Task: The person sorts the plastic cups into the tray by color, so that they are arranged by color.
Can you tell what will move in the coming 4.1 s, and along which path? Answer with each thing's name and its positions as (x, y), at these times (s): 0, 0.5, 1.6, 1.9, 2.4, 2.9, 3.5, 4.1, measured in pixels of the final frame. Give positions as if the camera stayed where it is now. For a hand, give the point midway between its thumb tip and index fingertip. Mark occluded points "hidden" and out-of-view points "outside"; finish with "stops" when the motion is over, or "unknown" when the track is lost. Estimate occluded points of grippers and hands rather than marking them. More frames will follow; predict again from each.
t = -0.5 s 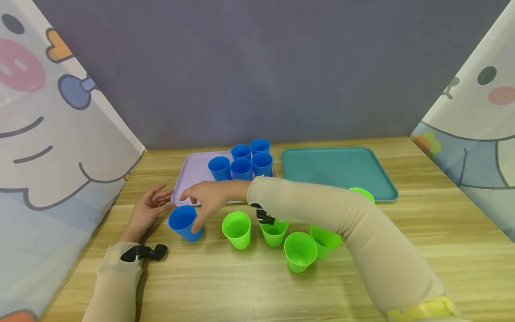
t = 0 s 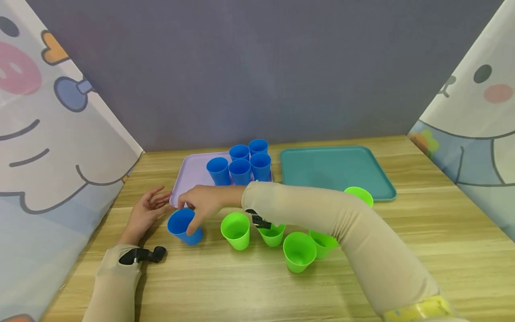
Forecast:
blue plastic cup: (185, 226) (188, 220) (211, 197) (214, 191) (219, 187) stops
right hand: (178, 225) (180, 218) (205, 195) (209, 187) (214, 182) (216, 184) (217, 180) unknown

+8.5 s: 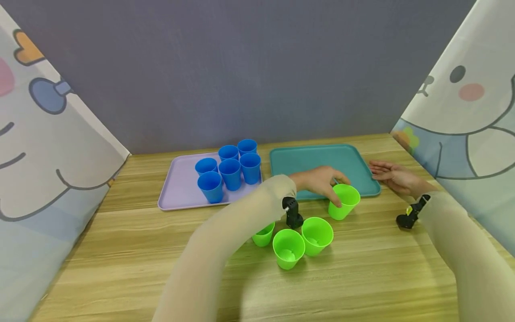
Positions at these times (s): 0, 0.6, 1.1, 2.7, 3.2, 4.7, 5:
green plastic cup: (344, 202) (342, 193) (325, 172) (289, 158) stops
left hand: (351, 196) (348, 187) (328, 166) (289, 148) (288, 141) (331, 194) unknown

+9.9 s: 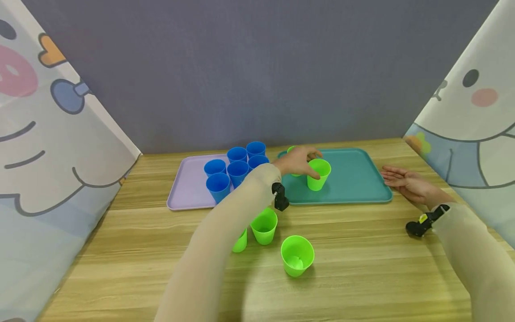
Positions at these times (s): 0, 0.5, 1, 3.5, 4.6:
left hand: (325, 168) (326, 160) (325, 158) (302, 257) unknown

